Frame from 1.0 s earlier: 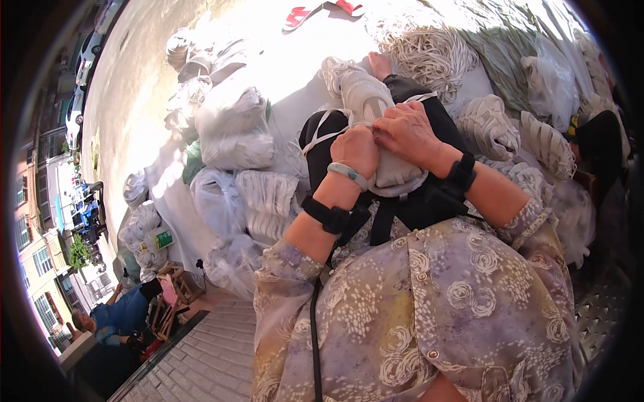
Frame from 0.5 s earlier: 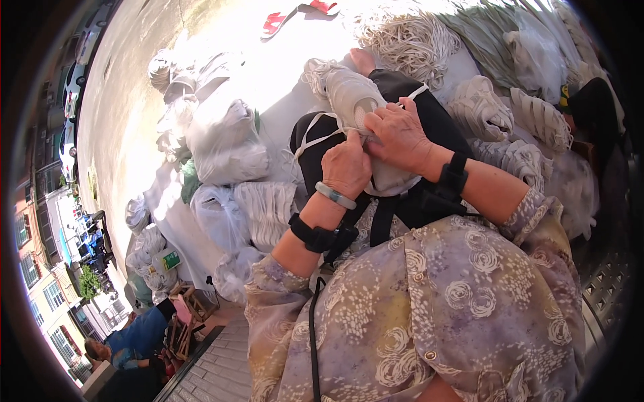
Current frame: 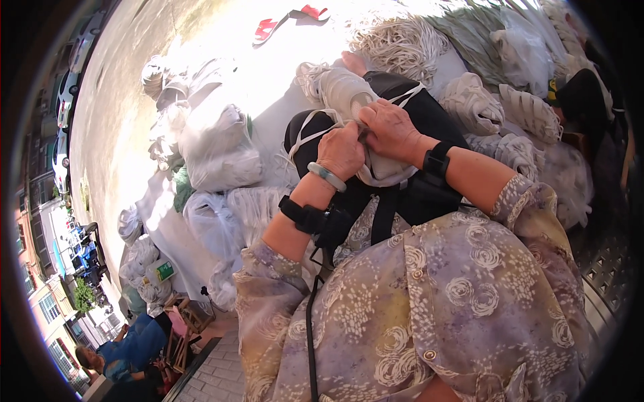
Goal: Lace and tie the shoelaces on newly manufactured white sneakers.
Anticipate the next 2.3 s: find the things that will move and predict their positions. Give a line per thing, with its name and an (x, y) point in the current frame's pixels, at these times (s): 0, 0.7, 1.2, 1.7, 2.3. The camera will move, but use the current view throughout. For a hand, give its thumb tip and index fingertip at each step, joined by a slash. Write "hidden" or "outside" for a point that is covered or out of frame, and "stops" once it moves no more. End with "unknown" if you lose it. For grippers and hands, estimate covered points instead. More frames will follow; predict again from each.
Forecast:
white sneaker upper: (360, 109) (352, 108) (353, 115) (356, 118) (365, 137)
white flat shoelace: (338, 123) (317, 129) (322, 125) (337, 125) (328, 134)
right hand: (370, 130)/(366, 120) (365, 124)/(362, 116) (363, 131)/(360, 129) (375, 146)/(382, 143) (336, 118)/(345, 136)

